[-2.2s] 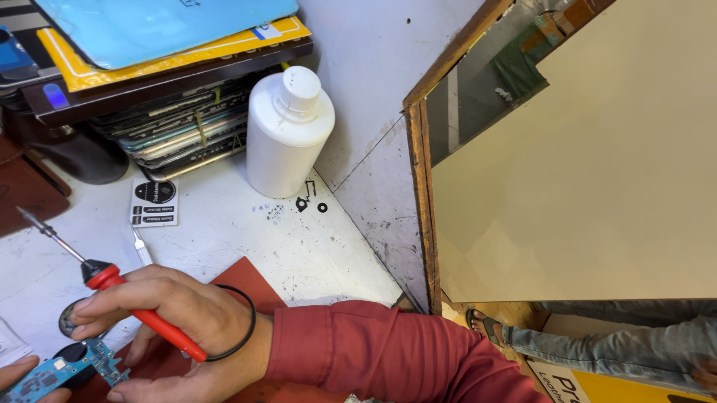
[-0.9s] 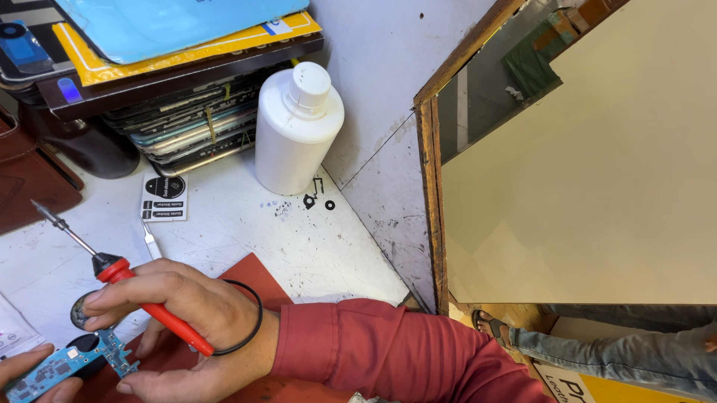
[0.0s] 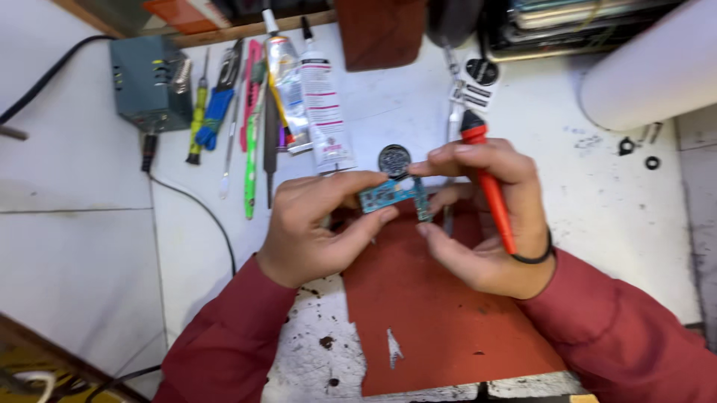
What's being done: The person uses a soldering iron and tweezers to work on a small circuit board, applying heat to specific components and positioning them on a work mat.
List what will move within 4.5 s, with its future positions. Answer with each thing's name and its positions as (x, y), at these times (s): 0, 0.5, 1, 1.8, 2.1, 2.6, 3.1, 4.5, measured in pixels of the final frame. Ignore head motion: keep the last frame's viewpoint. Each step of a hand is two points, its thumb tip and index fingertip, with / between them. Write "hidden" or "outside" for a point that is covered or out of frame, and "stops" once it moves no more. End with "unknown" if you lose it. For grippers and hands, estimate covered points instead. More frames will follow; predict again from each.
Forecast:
red soldering iron: (476, 141) (500, 147) (473, 205) (473, 222) (469, 222) (468, 223) (470, 223) (451, 231)
small blue circuit board: (397, 194) (385, 180) (337, 164) (359, 178) (361, 180) (362, 182) (362, 183) (342, 186)
left hand: (388, 211)/(379, 174) (363, 198)/(374, 168) (330, 178)/(323, 164) (343, 195)/(335, 179) (345, 198)/(340, 181) (347, 201)/(342, 183) (347, 201)/(342, 183) (331, 189)/(328, 193)
right hand: (430, 228)/(466, 157) (432, 226)/(488, 165) (478, 244)/(488, 178) (459, 217)/(474, 204) (455, 217)/(468, 202) (455, 218)/(468, 203) (455, 218)/(470, 207) (441, 228)/(445, 215)

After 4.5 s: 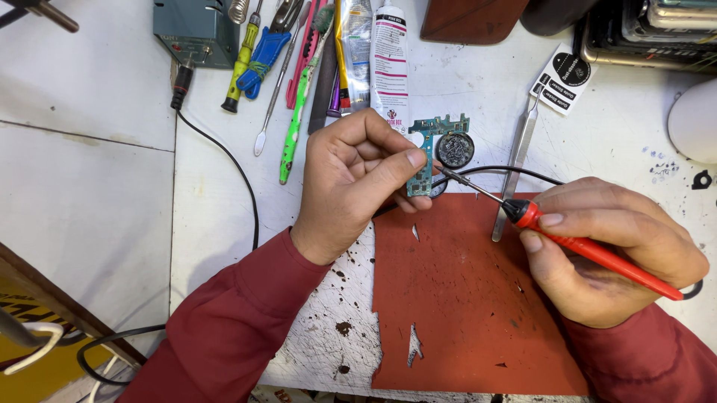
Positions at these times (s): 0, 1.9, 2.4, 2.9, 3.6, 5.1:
red soldering iron: (549, 227) (574, 165) (575, 157) (590, 144) (588, 134) (601, 151)
small blue circuit board: (427, 151) hidden hidden (340, 106) (347, 118) hidden
right hand: (531, 222)/(550, 209) (571, 188)/(581, 179) (569, 183)/(577, 172) (580, 169)/(594, 153) (580, 159)/(592, 143) (598, 170)/(607, 157)

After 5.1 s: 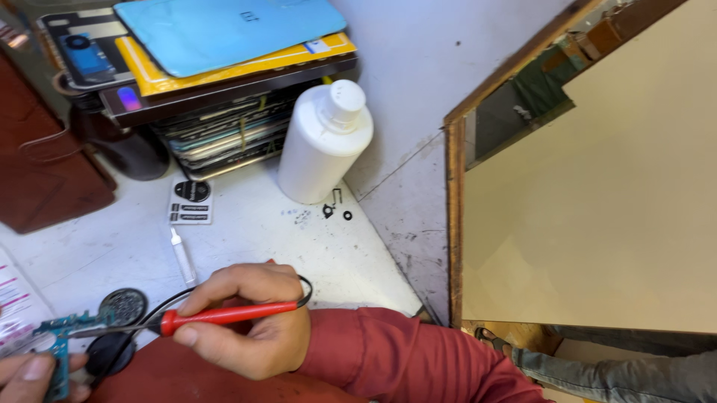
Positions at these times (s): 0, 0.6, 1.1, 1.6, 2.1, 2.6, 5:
red soldering iron: (185, 320) (227, 336) hidden hidden hidden hidden hidden
small blue circuit board: hidden (80, 367) (76, 386) (120, 396) (126, 395) (132, 385) (95, 388)
right hand: (188, 334)/(195, 319) (214, 337)/(221, 322) unknown

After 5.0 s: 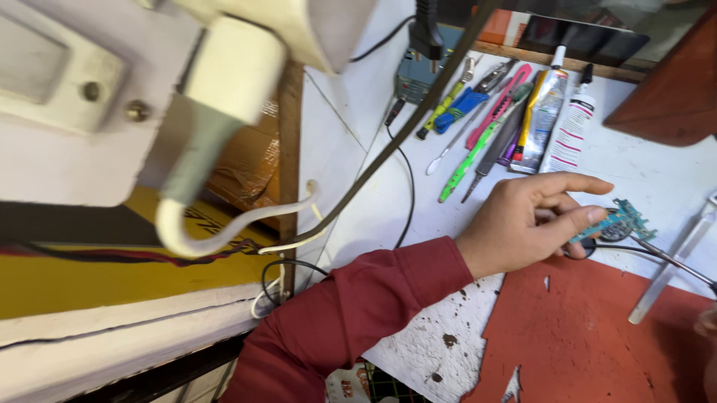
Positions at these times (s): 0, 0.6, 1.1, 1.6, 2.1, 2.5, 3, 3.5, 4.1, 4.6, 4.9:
small blue circuit board: (614, 221) (632, 211) (612, 212) (537, 194) (520, 190) (512, 187) (509, 180) (507, 181) (569, 201) (621, 241) (617, 241)
left hand: (599, 218)/(610, 195) (613, 206)/(623, 199) (604, 200)/(604, 193) (533, 182)/(527, 176) (511, 182)/(508, 175) (503, 179)/(498, 174) (498, 177)/(496, 170) (499, 177)/(495, 171) (558, 193)/(556, 186) (611, 231)/(618, 229) (610, 232)/(612, 229)

